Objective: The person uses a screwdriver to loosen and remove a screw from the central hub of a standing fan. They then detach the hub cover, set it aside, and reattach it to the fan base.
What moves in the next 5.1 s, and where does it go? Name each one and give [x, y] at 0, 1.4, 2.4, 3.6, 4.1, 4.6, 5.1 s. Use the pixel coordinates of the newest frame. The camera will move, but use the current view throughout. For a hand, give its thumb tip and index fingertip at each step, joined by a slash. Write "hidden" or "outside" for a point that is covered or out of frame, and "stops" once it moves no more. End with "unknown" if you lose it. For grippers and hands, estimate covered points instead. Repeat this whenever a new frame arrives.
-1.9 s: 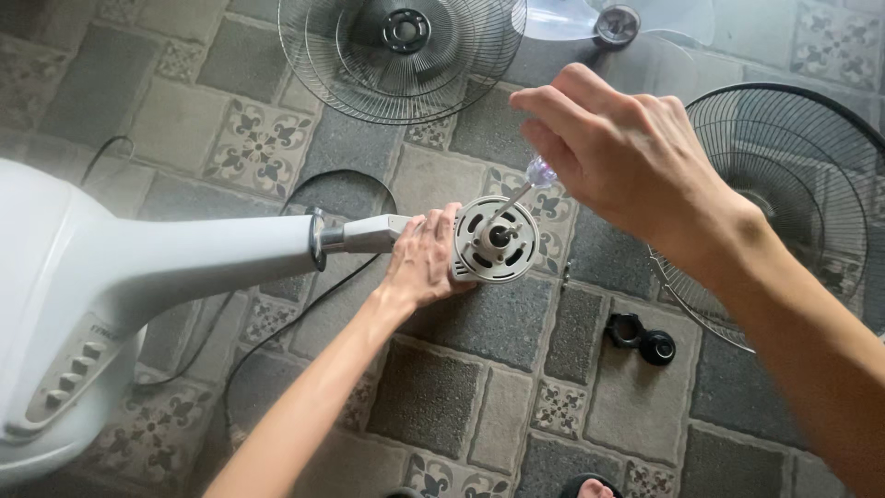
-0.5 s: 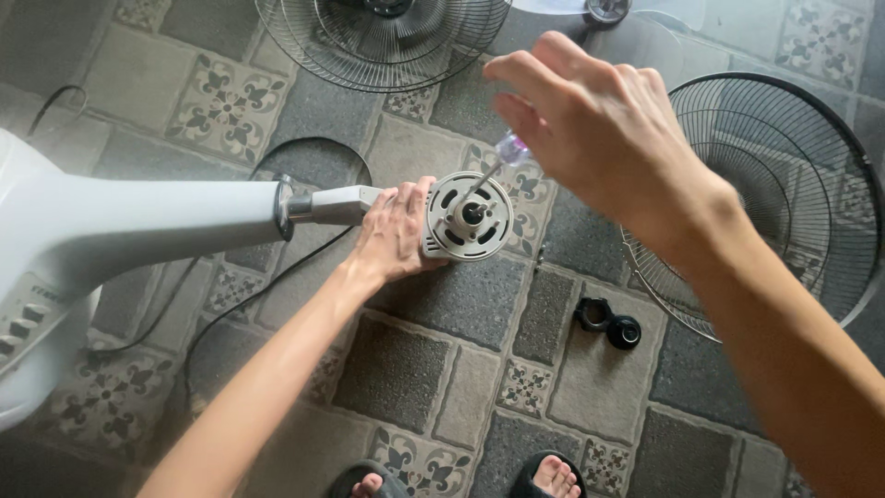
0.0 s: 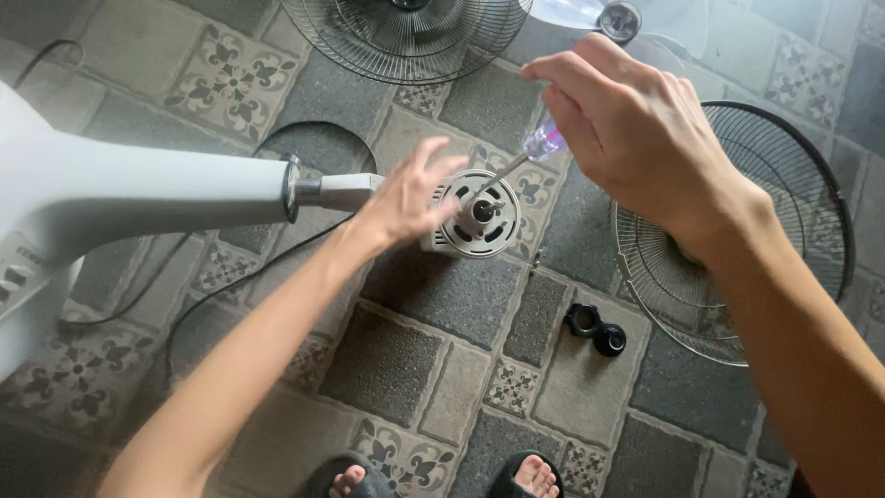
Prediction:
purple-handled screwdriver: [536, 145] [527, 134] [529, 130] [572, 98] [631, 240] [641, 254] [565, 286]
small metal screw: hidden [480, 187] [483, 185] [469, 167] [462, 186] hidden hidden
left hand: [462, 215]/[466, 162] [475, 194]/[482, 187] [476, 192]/[484, 187] [473, 166]/[478, 165] [431, 169]/[445, 168] [528, 341]/[527, 334] [496, 290]/[497, 288]
right hand: [544, 99]/[531, 78] [518, 89]/[499, 56] [524, 83]/[502, 51] [615, 48]/[612, 39] [692, 266]/[668, 244] [685, 275]/[655, 278] [586, 299]/[565, 308]

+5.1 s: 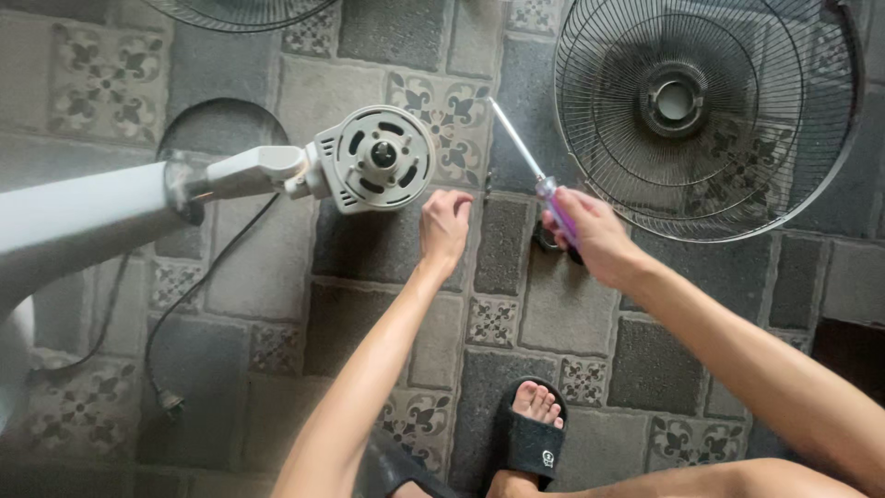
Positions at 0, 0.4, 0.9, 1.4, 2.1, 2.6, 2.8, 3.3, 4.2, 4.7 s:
purple-handled screwdriver: [539, 178] [521, 181] [507, 198] [496, 208] [474, 197] stops
round slotted gray motor cover: [382, 158] [382, 158] [382, 158] [382, 158] [376, 133] [372, 124] [373, 122] [381, 133] [379, 131] [381, 123]
left hand: [467, 202]/[468, 198] [465, 184]/[467, 184] [468, 193]/[469, 195] [431, 265]/[429, 260] [333, 53]/[325, 78] [326, 52]/[329, 78] [328, 52]/[329, 77] [369, 38]/[353, 71] [365, 41]/[354, 78] [328, 168]/[322, 180]
right hand: [562, 190]/[542, 205] [532, 203]/[521, 208] [504, 229]/[513, 223] [493, 239]/[508, 231] [412, 46]/[430, 70] [404, 51]/[411, 70] [406, 46]/[413, 64] [401, 164]/[423, 166] [386, 166]/[401, 168] [396, 45]/[416, 62]

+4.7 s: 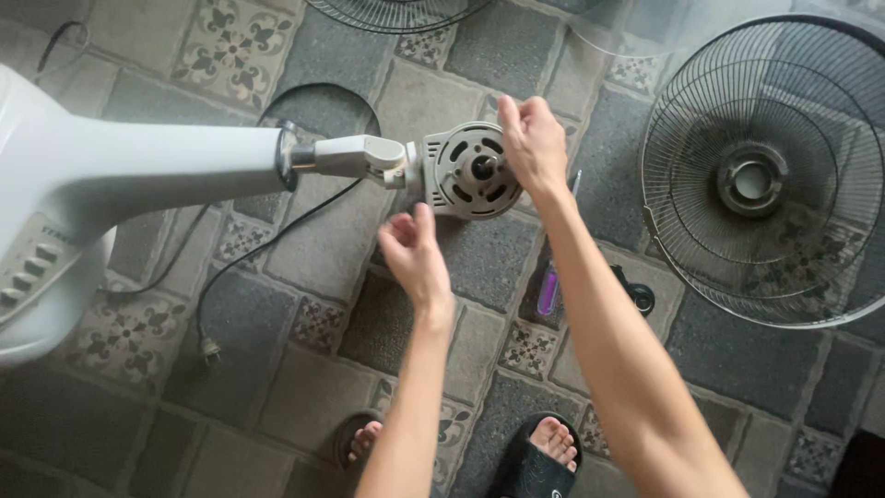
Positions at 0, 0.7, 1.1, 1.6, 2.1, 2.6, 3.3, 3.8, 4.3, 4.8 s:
left hand: [424, 202]/[413, 212] [449, 199]/[444, 208] [448, 198]/[443, 211] [432, 203]/[425, 211] [464, 103]/[442, 123] [456, 101]/[443, 131] [447, 97]/[441, 128] [416, 181]/[394, 177] [437, 196]/[435, 206] [437, 194]/[435, 203]
right hand: [505, 104]/[518, 121] [492, 102]/[499, 115] [489, 102]/[496, 114] [516, 102]/[525, 127] [492, 206]/[504, 209] [486, 201]/[493, 205] [483, 195]/[493, 202] [513, 156]/[531, 157] [475, 116]/[474, 112] [477, 112]/[469, 112]

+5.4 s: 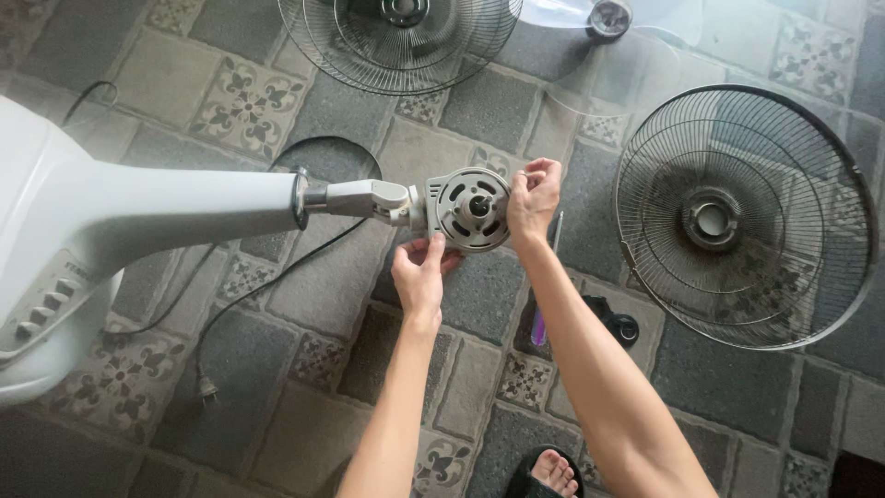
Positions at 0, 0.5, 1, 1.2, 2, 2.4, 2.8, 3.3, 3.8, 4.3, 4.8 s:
left hand: [438, 236]/[431, 240] [420, 205]/[411, 215] [440, 163]/[423, 182] [438, 162]/[424, 182] [435, 168]/[427, 185] [465, 159]/[444, 179] [458, 157]/[440, 176] [456, 158]/[440, 178] [438, 158]/[423, 165] [437, 226]/[424, 230] [441, 229]/[432, 234]
right hand: [523, 177]/[533, 165] [507, 199]/[503, 190] [508, 208]/[505, 196] [512, 206]/[505, 195] [510, 207]/[514, 215] [456, 268]/[458, 266] [429, 250]/[435, 250] [431, 253]/[436, 251] [503, 237]/[505, 240] [488, 146]/[495, 160] [491, 149]/[496, 161]

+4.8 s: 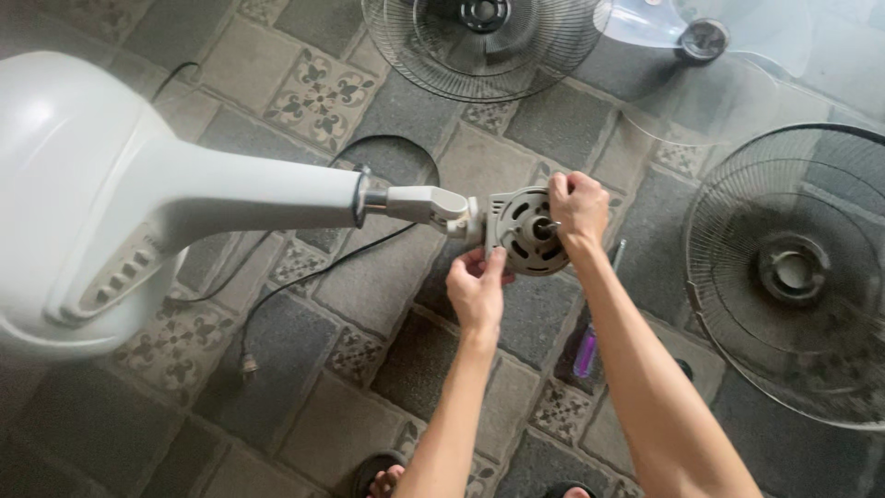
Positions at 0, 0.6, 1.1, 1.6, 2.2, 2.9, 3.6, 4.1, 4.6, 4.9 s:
round slotted gray motor cover: [534, 231] [542, 223] [535, 226] [532, 227] [534, 232] [527, 230] [527, 227] [569, 193] [620, 104] [557, 141]
left hand: [502, 248]/[491, 252] [487, 212]/[471, 210] [506, 197]/[490, 193] [499, 195]/[489, 192] [494, 201]/[485, 190] [485, 255]/[480, 257] [485, 254]/[481, 254] [510, 226]/[504, 221] [553, 108]/[551, 99] [516, 137]/[512, 131]
right hand: [562, 172]/[565, 185] [586, 209]/[584, 209] [561, 248]/[573, 238] [556, 249]/[570, 238] [565, 244]/[574, 233] [562, 204]/[559, 197] [561, 204]/[559, 196] [623, 166]/[615, 157] [707, 134]/[683, 139] [607, 229]/[619, 206]

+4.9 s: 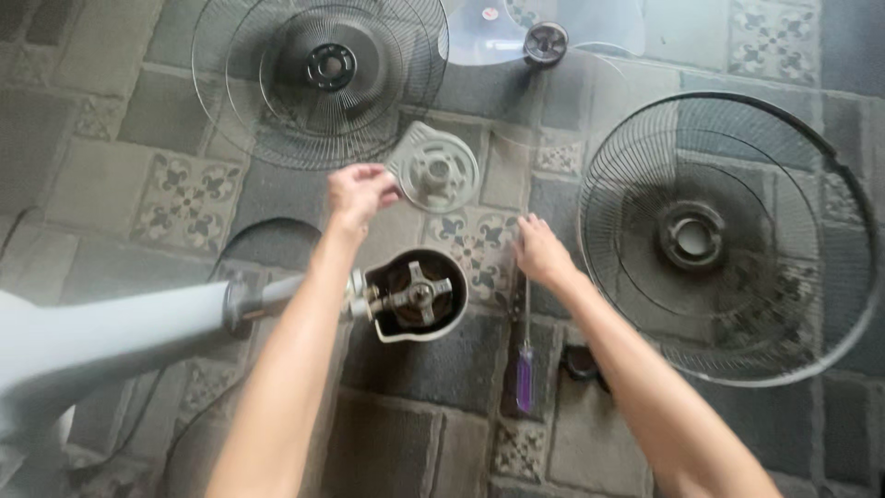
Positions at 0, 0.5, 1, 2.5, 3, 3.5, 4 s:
round slotted gray motor cover: [436, 170] [463, 212] [462, 212] [457, 231] stops
left hand: [392, 177]/[388, 170] [428, 201]/[425, 195] [426, 198]/[418, 188] [425, 382]/[359, 370] [440, 396]/[364, 388] [431, 393]/[375, 380] [504, 404]/[479, 356]
right hand: [514, 240]/[520, 213] [515, 250]/[511, 215] [516, 255]/[511, 217] [685, 448]/[732, 452] [672, 418]/[722, 426] [606, 412]/[617, 385] [550, 398]/[552, 368]

